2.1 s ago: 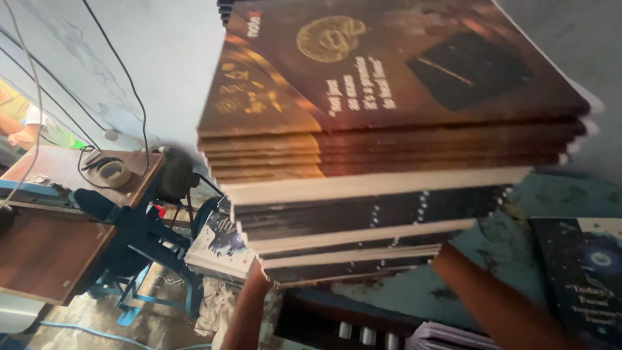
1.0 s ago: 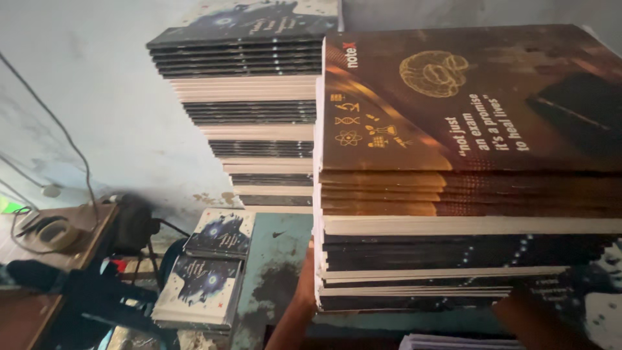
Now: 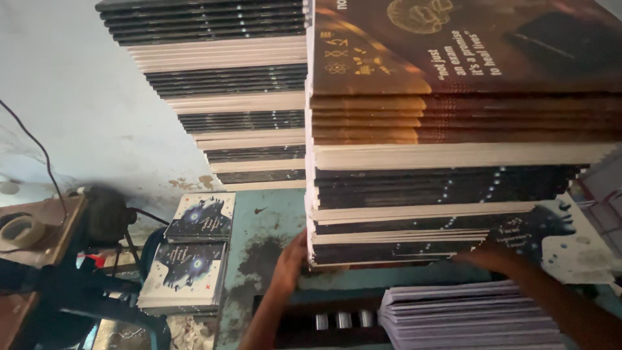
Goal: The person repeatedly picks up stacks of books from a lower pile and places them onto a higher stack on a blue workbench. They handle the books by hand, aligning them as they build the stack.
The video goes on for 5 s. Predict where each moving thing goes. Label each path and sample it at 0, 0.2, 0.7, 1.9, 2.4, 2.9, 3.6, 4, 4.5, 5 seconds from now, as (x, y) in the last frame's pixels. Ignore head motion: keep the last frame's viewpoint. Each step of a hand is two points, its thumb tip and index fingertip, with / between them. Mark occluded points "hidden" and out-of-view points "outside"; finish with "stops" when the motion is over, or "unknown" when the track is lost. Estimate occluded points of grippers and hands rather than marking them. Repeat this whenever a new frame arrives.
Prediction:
tall notebook stack with brown top cover: (447, 131) (451, 129) (455, 134) (449, 140) (449, 148) (453, 137) (462, 131) (458, 133) (461, 117) (461, 106)
left hand: (311, 239)/(312, 224) (331, 266)/(320, 231) (325, 262)/(311, 230) (304, 218)/(310, 206) (313, 216)/(318, 207) (315, 211)/(319, 203) (339, 261)/(318, 221) (335, 262)/(314, 222) (336, 245)/(318, 210) (339, 224)/(323, 190)
right hand: (453, 259)/(460, 247) (438, 268)/(443, 253) (428, 271)/(433, 255) (436, 247)/(450, 232) (441, 245)/(457, 232) (452, 256)/(468, 243) (436, 270)/(452, 257) (439, 267)/(454, 256) (441, 256)/(449, 248) (440, 237)/(458, 216)

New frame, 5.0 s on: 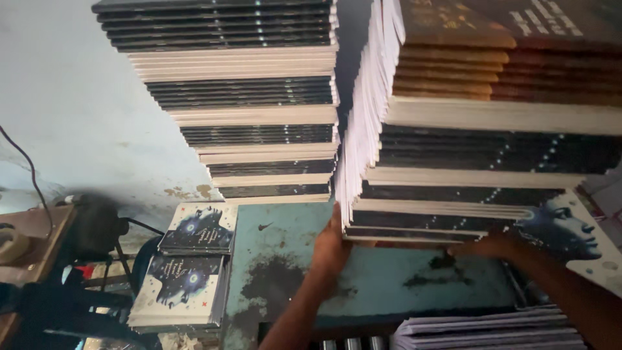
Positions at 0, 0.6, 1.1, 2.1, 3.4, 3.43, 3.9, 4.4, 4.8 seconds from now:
tall notebook stack with brown top cover: (476, 117) (457, 111) (443, 107) (440, 105) (435, 106) (435, 106) (438, 103) (450, 88) (447, 85)
left hand: (349, 237)/(333, 201) (355, 213)/(336, 179) (347, 201)/(336, 202) (351, 202)/(338, 199) (325, 184)/(354, 186) (326, 183)/(354, 183) (332, 174)/(352, 158) (333, 178)/(356, 151) (331, 179)/(347, 156)
right hand: (452, 252)/(470, 230) (451, 224)/(456, 204) (442, 212)/(441, 194) (435, 207)/(438, 193) (474, 181)/(438, 183) (476, 179)/(438, 181) (472, 166)/(428, 173) (474, 161)/(426, 172) (474, 161)/(430, 173)

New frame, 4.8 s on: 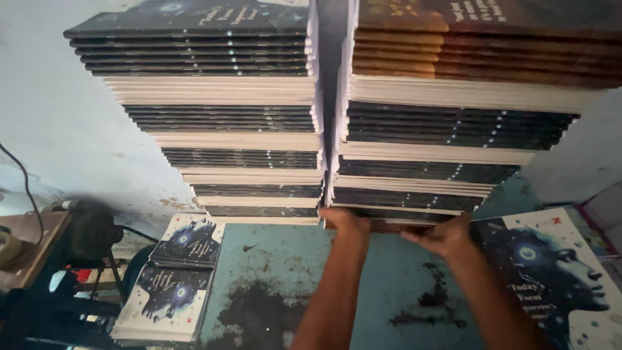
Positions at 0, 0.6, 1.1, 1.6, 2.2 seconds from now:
tall notebook stack with brown top cover: (442, 117) (438, 114) (421, 118) (431, 121) (439, 111)
left hand: (319, 205)/(338, 181) (323, 201)/(340, 185) (329, 199)/(347, 190) (400, 153)/(373, 101) (408, 149)/(374, 97)
right hand: (468, 198)/(422, 205) (462, 192)/(420, 205) (451, 195)/(418, 205) (438, 154)/(443, 142) (425, 79)/(467, 13)

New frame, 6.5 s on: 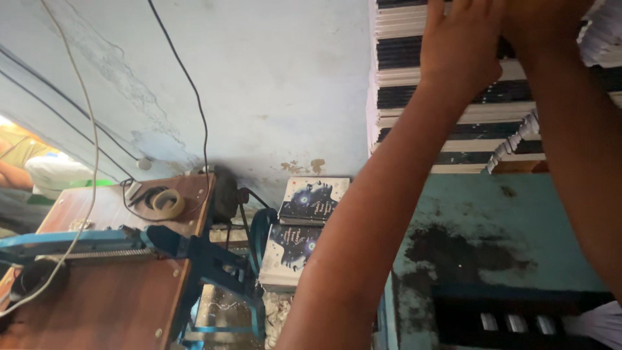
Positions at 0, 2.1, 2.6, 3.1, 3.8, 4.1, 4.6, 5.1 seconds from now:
small bunch of blue-and-white notebooks: (292, 255) (292, 255) (292, 255) (292, 255) (292, 255) (292, 255) (307, 256) (310, 255)
left hand: (483, 57)/outside (387, 98)/(415, 60) (323, 159)/(333, 133) (284, 197)/(291, 188) (289, 246)/(293, 240) (307, 257)/(310, 248) (319, 291)/(319, 261) (314, 276)/(307, 251)

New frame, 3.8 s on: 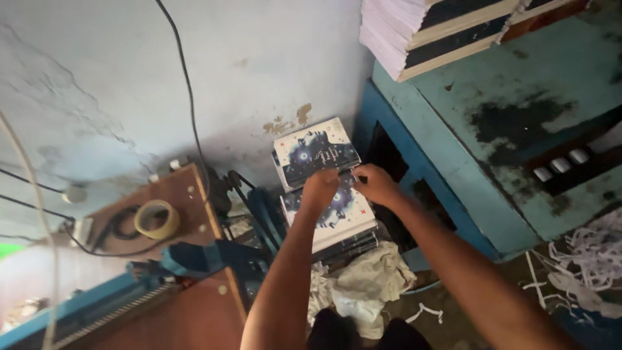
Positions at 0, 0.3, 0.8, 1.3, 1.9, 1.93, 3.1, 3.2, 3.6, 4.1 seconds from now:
small bunch of blue-and-white notebooks: (330, 214) (330, 214) (332, 202) (334, 201) (338, 197) (339, 197) (346, 201) (347, 201) (344, 197) (334, 202)
left hand: (336, 180)/(336, 174) (344, 194)/(341, 186) (361, 226)/(347, 199) (350, 215)/(331, 196) (309, 213)/(310, 216) (306, 213)/(308, 215) (311, 209)/(308, 201) (314, 215)/(314, 207) (307, 222)/(307, 214) (280, 209)/(294, 208)
right hand: (353, 185)/(354, 174) (353, 190)/(352, 183) (350, 195)/(349, 188) (362, 195)/(364, 184) (371, 213)/(363, 192) (372, 213)/(364, 192) (357, 225)/(344, 205) (358, 224)/(345, 204) (350, 215)/(340, 205) (342, 211)/(334, 207)

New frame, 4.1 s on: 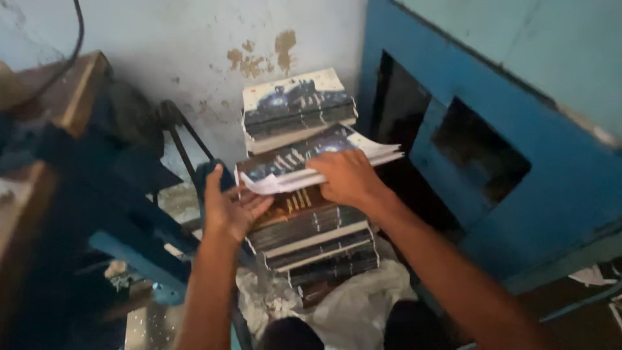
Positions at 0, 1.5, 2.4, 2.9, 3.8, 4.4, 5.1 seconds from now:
small bunch of blue-and-white notebooks: (313, 160) hidden outside outside hidden hidden outside
right hand: (325, 181)/(312, 171) outside outside outside outside outside outside

